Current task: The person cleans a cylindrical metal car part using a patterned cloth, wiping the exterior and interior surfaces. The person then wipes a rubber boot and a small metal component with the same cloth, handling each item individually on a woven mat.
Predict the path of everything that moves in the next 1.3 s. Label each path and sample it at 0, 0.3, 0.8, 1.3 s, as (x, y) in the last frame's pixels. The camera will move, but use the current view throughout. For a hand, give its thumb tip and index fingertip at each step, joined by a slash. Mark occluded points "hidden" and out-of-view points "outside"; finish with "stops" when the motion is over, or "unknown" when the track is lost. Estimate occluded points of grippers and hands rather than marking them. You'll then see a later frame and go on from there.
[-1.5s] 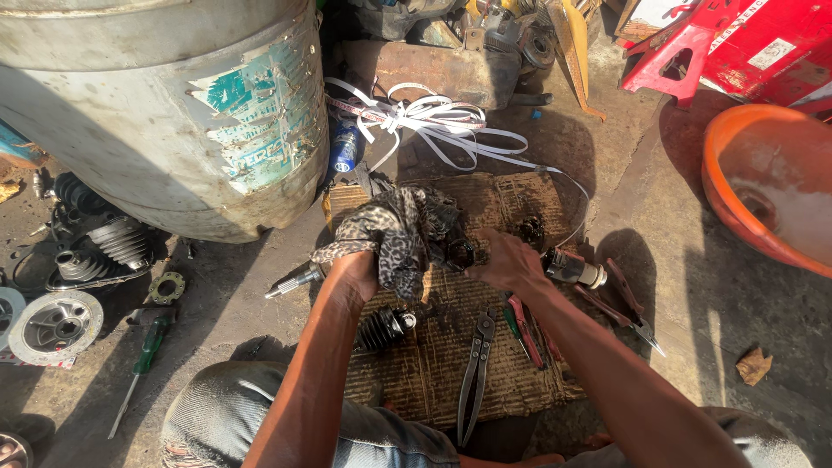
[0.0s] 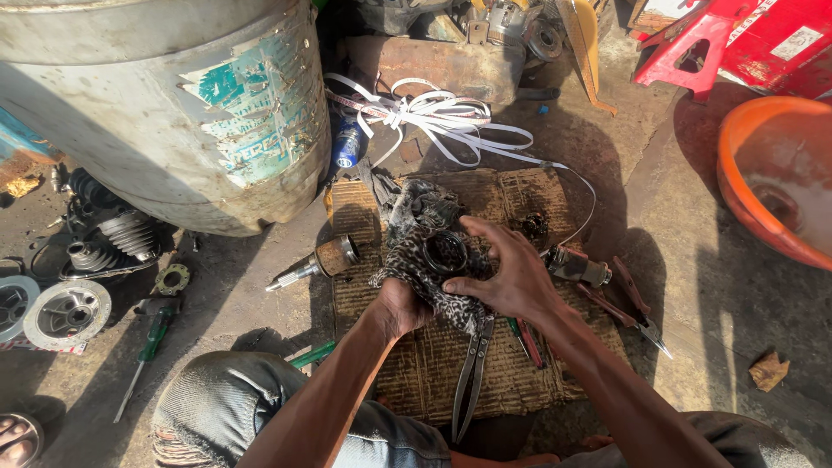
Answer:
leopard-patterned cloth: (422, 270) (420, 268) (410, 254) (423, 258)
left hand: (429, 258)/(455, 258) (419, 249)/(444, 245) (429, 253)/(441, 258) (444, 265)/(452, 272)
right hand: (450, 294)/(467, 220) (473, 286)/(478, 254) (448, 273)/(453, 263) (452, 264)/(471, 229)

